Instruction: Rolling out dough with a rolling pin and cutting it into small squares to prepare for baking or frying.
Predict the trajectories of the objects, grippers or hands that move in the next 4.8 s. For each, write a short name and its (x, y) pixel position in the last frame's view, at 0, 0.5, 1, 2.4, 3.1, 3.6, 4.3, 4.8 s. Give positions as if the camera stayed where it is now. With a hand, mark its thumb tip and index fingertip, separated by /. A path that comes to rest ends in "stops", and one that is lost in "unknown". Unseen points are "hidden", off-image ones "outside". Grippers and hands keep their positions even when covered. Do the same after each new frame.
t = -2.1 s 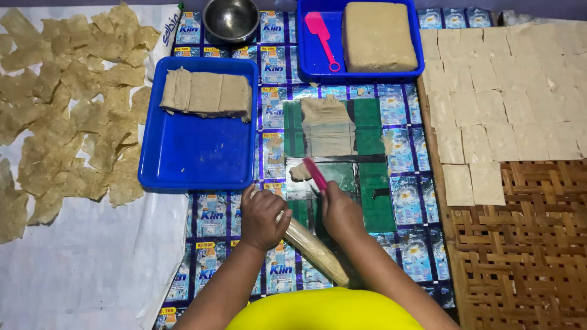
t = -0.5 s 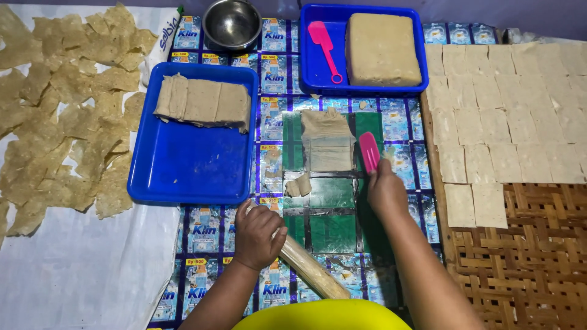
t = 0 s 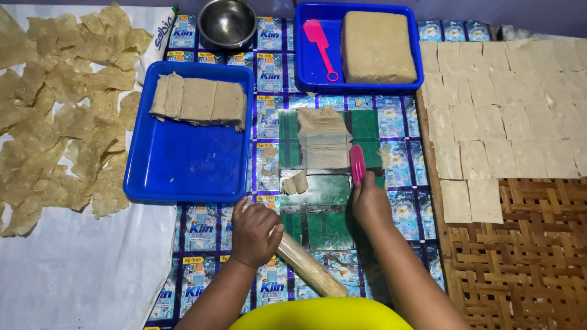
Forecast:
pink plastic spatula: (359, 179) (362, 171) (345, 132) (333, 174) (351, 175) (362, 169) stops
left hand: (284, 224)/(279, 225) (285, 222)/(279, 224) (283, 221)/(279, 225) (310, 135)/(329, 146) (287, 128)/(315, 143) (288, 130)/(313, 142) (316, 144)/(324, 155) (326, 152)/(324, 151)
right hand: (358, 185)/(364, 185) (360, 179)/(365, 174) (344, 129)/(346, 133) (337, 183)/(340, 180) (356, 186)/(361, 180) (339, 176)/(341, 160) (340, 161)/(340, 159) (333, 176)/(331, 168)

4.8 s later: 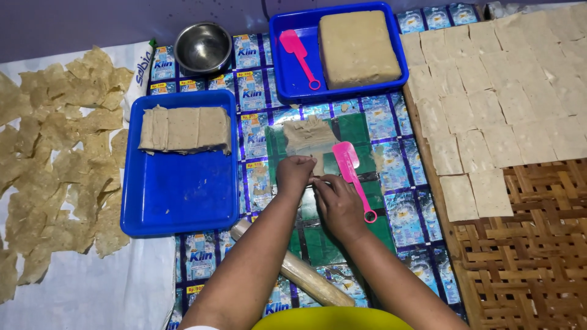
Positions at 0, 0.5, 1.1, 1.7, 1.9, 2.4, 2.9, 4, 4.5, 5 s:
pink plastic spatula: (354, 178) (354, 178) (354, 178) (354, 178) (354, 178) (354, 178) (354, 178) (351, 178) (321, 188) (382, 133)
wooden rolling pin: (292, 267) (292, 267) (292, 267) (292, 267) (292, 267) (292, 267) (292, 267) (285, 261) (290, 251) (291, 254)
thin cut dough rectangle: (316, 166) (294, 169) (374, 191) (553, 156) (556, 167) (556, 180) (555, 182) (528, 187) stops
small dough scrap: (291, 198) (291, 198) (291, 198) (291, 198) (291, 198) (291, 198) (291, 198) (291, 198) (298, 176) (312, 147)
left hand: (313, 163)/(312, 160) (294, 159)/(294, 158) (348, 184)/(349, 177) (371, 237)/(369, 226) (370, 237)/(370, 227) (371, 236)/(371, 227) (371, 236)/(371, 228) (285, 272)/(286, 251) (288, 266)/(284, 242) (289, 267)/(284, 240)
right hand: (318, 190)/(314, 182) (332, 182)/(325, 177) (419, 182)/(402, 188) outside/(584, 152) outside/(583, 174) outside/(583, 195) outside/(581, 195) (359, 197)/(368, 192) (329, 201)/(332, 196) (386, 137)/(388, 134)

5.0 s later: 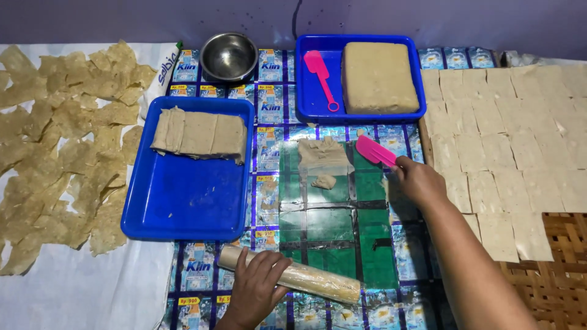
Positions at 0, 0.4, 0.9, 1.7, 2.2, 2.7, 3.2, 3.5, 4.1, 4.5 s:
pink plastic spatula: (393, 164) (354, 142) (349, 163) (358, 164) (377, 214) (377, 260) stops
wooden rolling pin: (290, 274) (292, 279) (292, 277) (291, 275) (280, 265) (320, 217) (321, 169) (324, 169) (322, 170) (317, 165)
ragged sheet of dough: (324, 156) (323, 154) (322, 168) (325, 165) (327, 166) (327, 166) (327, 169) (327, 171) (327, 174) (323, 162)
left hand: (289, 289)/(288, 261) (291, 287)/(291, 261) (295, 283)/(291, 260) (296, 285)/(290, 259) (276, 278)/(271, 251) (326, 230)/(318, 203) (321, 162)/(300, 154) (310, 149)/(301, 152) (304, 153)/(299, 151) (300, 141)/(299, 124)
right hand: (398, 169)/(399, 167) (360, 146)/(360, 144) (373, 173)/(361, 159) (376, 181)/(364, 158) (387, 226)/(374, 206) (358, 210)/(373, 207) (349, 144)/(352, 152) (353, 148)/(358, 154) (352, 153)/(356, 155) (337, 129)/(345, 106)

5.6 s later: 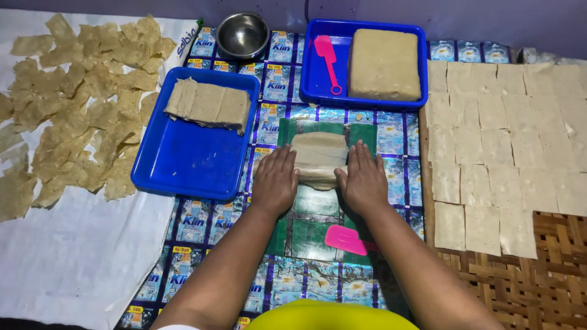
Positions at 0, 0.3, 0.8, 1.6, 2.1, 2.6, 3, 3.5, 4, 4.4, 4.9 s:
pink plastic spatula: (363, 245) (363, 245) (363, 245) (363, 245) (363, 245) (363, 245) (363, 245) (363, 245) (367, 246) (399, 182) (399, 151)
wooden rolling pin: (321, 175) (320, 157) (321, 148) (316, 174) (318, 148) (320, 146) (314, 166) (319, 181) (268, 137) (265, 146) (265, 146)
left hand: (296, 172)/(294, 153) (297, 134)/(295, 120) (298, 120)/(295, 102) (289, 171)/(287, 156) (295, 119)/(290, 103) (295, 119)/(291, 99) (289, 164)/(288, 146) (294, 188)/(290, 169) (271, 184)/(273, 159) (268, 196)/(276, 175) (269, 193)/(276, 176)
right hand: (335, 171)/(354, 148) (342, 135)/(351, 116) (340, 117)/(349, 98) (332, 172)/(348, 148) (336, 112)/(345, 95) (336, 117)/(345, 96) (331, 164)/(344, 141) (362, 200)/(363, 186) (352, 251)/(359, 232) (376, 177)/(378, 176) (372, 151)/(376, 150)

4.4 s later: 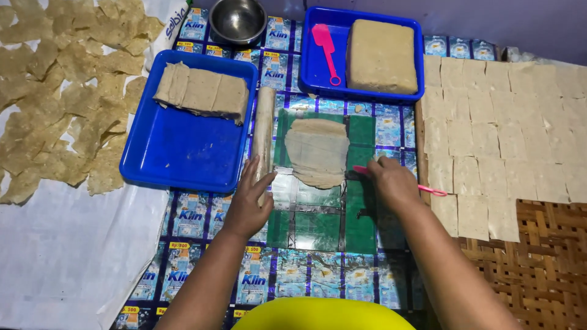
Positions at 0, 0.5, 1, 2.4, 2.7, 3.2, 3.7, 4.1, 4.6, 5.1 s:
pink plastic spatula: (394, 180) (392, 150) (384, 147) (383, 158) (393, 171) (371, 169) (338, 168) (366, 204) (346, 219) (347, 200)
right hand: (372, 174)/(373, 173) (366, 149)/(370, 148) (354, 147)/(359, 146) (354, 156)/(355, 154) (362, 172)/(367, 173) (341, 172)/(343, 171) (309, 183)/(311, 168) (360, 185)/(368, 188) (343, 197)/(351, 198) (345, 177)/(353, 178)

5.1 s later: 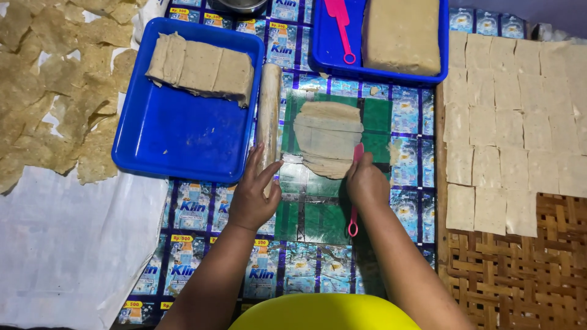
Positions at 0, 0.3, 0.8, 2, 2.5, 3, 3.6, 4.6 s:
pink plastic spatula: (356, 187) (360, 168) (408, 169) (307, 191) (311, 163) (397, 179) (392, 135) (334, 201)
right hand: (355, 164)/(364, 164) (357, 145)/(365, 147) (383, 162)/(386, 157) (308, 167)/(317, 164) (311, 139)/(320, 138) (392, 178)/(384, 164) (390, 137)/(383, 139) (333, 212)/(336, 204)

